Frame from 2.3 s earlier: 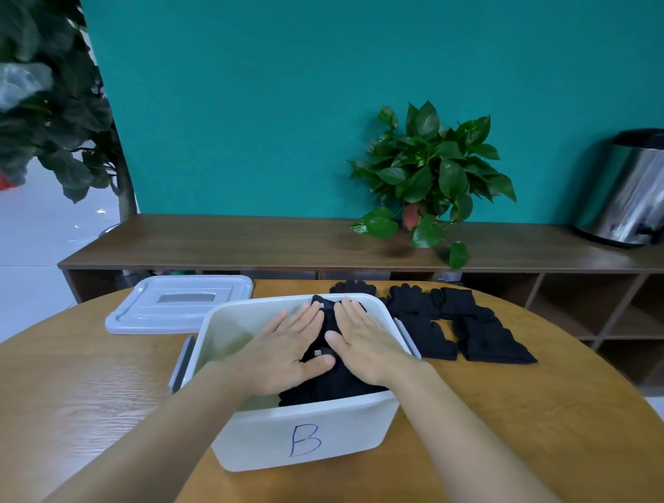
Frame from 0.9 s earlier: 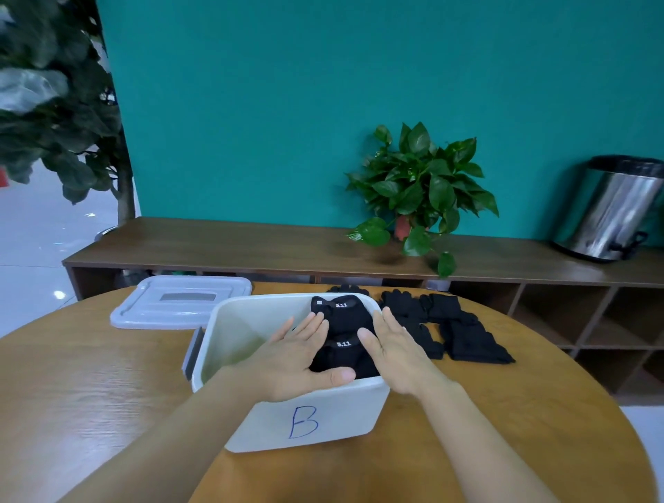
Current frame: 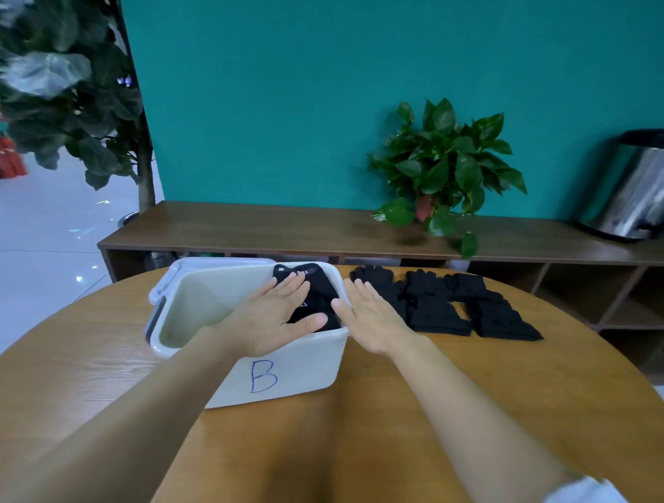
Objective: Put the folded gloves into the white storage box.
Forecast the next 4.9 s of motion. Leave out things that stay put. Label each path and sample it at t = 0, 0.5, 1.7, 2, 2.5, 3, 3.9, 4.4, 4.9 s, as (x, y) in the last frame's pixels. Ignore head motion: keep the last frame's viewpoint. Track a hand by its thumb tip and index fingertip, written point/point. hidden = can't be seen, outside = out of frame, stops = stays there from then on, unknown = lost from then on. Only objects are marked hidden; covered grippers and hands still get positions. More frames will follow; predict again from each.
folded black gloves: (394, 309) (394, 309) (392, 333) (401, 362) (414, 422) (400, 429) (377, 438) (376, 447) (379, 449)
folded black gloves: (436, 315) (436, 315) (459, 333) (475, 362) (500, 411) (486, 411) stops
left hand: (323, 313)/(312, 283) (450, 330)/(438, 298) (427, 340)/(411, 318) (442, 371)/(422, 344) (473, 432)/(437, 387) (405, 432)/(380, 386) (362, 425)/(357, 412) (354, 436)/(346, 432) (350, 440)/(332, 408)
right hand: (335, 299)/(348, 276) (444, 330)/(443, 303) (437, 345)/(432, 322) (451, 374)/(444, 347) (476, 424)/(465, 387) (400, 423)/(397, 383) (382, 422)/(388, 382) (356, 433)/(338, 382) (350, 441)/(325, 404)

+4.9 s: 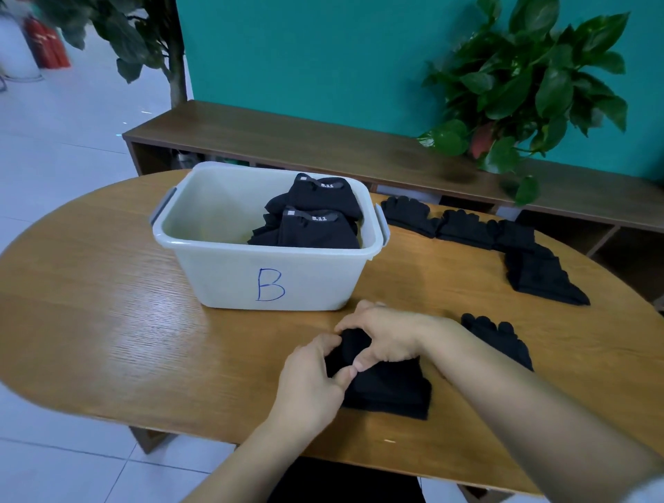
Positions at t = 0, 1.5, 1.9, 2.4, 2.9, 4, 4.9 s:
white storage box marked B: (270, 241) (270, 241) (270, 241) (270, 241) (284, 253) (266, 241) (271, 223)
folded black gloves: (379, 375) (400, 387) (461, 336) (487, 229) (474, 209) (196, 73) (227, 222)
left hand: (350, 362)/(337, 329) (373, 367)/(356, 316) (351, 267)/(324, 217) (281, 222)/(186, 200) (246, 231)/(185, 176) (183, 264)/(145, 181) (199, 243)/(174, 168)
right hand: (350, 363)/(331, 325) (375, 373)/(362, 351) (449, 310)/(440, 289) (488, 197)/(481, 178) (469, 178)/(462, 159) (178, 69)/(154, 45) (221, 224)/(197, 215)

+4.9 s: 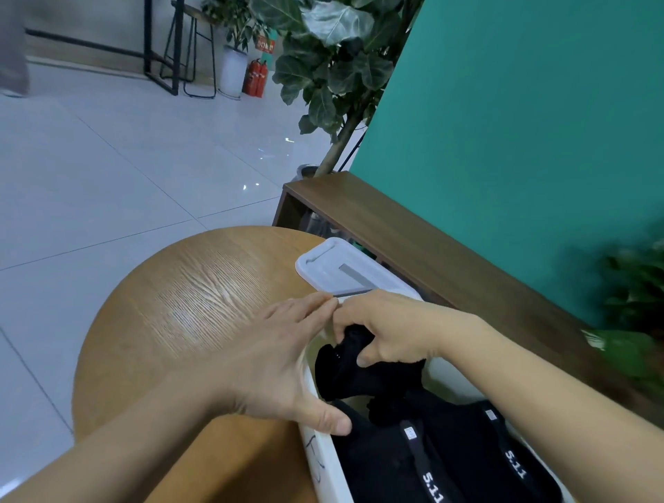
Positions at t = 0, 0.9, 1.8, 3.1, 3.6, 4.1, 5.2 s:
white storage box marked B: (425, 420) (415, 410) (430, 427) (427, 460) (420, 491) stops
folded black gloves: (365, 371) (356, 391) (358, 397) stops
left hand: (348, 426)/(344, 289) (357, 427)/(348, 289) (367, 424)/(351, 292) (398, 436)/(367, 295) outside outside outside
right hand: (354, 363)/(338, 345) (347, 395)/(315, 365) (381, 365)/(357, 334) (439, 392)/(421, 318) outside outside outside

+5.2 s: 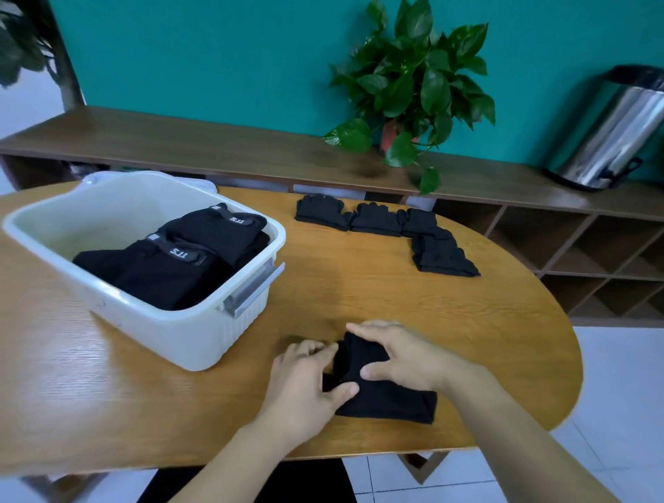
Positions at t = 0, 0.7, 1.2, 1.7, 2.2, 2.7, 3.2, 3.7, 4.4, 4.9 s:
white storage box marked B: (154, 268) (154, 268) (154, 268) (154, 268) (154, 268) (154, 268) (167, 236) (162, 235) (154, 232) (145, 228)
folded black gloves: (382, 382) (385, 386) (386, 388) (418, 367) (453, 253) (272, 77) (86, 71) (105, 198) (118, 235) (98, 230)
left hand: (358, 378)/(337, 330) (354, 371)/(348, 333) (353, 373)/(350, 329) (376, 361)/(361, 299) (305, 264)/(281, 187) (80, 226)/(57, 175) (106, 247)/(21, 179) (103, 248)/(22, 176) (113, 251)/(16, 175) (101, 258)/outside
right hand: (358, 369)/(342, 321) (351, 376)/(335, 352) (352, 377)/(343, 359) (385, 347)/(380, 326) (416, 228)/(412, 209) (271, 82)/(267, 68) (104, 78)/(89, 61) (108, 207)/(91, 194) (115, 255)/(90, 248) (103, 245)/(58, 235)

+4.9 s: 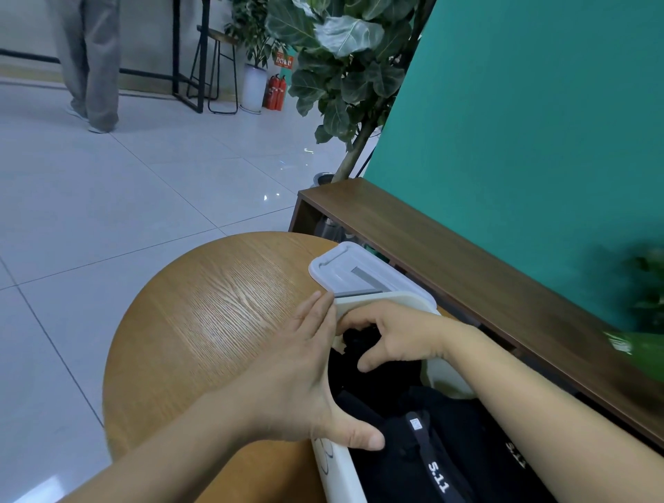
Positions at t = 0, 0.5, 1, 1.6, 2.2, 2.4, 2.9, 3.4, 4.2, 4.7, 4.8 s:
white storage box marked B: (427, 415) (439, 432) (431, 431) (427, 433) (398, 415) (391, 407) (372, 371) (351, 341) stops
folded black gloves: (373, 368) (362, 365) (352, 375) (360, 377) (356, 368) stops
folded black gloves: (650, 498) (650, 498) (650, 498) (650, 498) (650, 498) (650, 498) (650, 498) (650, 498) (650, 498) (635, 487) (629, 486)
left hand: (381, 434)/(338, 286) (373, 454)/(324, 290) (365, 465)/(311, 299) (380, 462)/(322, 300) (424, 474)/(350, 312) (414, 473)/(379, 308) (418, 461)/(341, 323) outside/(436, 365) outside/(661, 477) (610, 444)/(591, 404) (598, 443)/(582, 406)
right hand: (357, 366)/(328, 330) (391, 353)/(370, 323) (363, 392)/(331, 342) (373, 383)/(341, 343) outside/(573, 424) outside (510, 493)/(561, 455) outside/(583, 482) outside (637, 471)/(648, 452) (625, 473)/(632, 452)

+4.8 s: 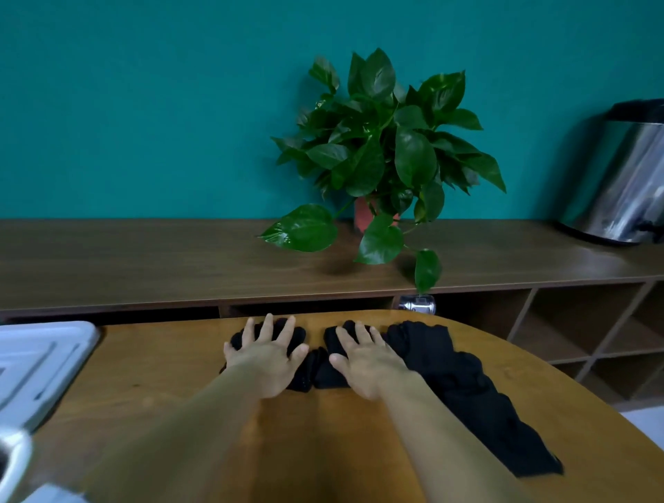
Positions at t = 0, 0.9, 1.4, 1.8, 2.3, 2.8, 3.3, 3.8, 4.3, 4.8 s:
folded black gloves: (274, 353) outside outside outside outside hidden hidden hidden hidden outside
folded black gloves: (348, 355) outside outside outside outside outside outside hidden hidden hidden
left hand: (306, 342)/(291, 314) outside outside outside outside unknown
right hand: (333, 350)/(339, 322) outside outside outside outside unknown

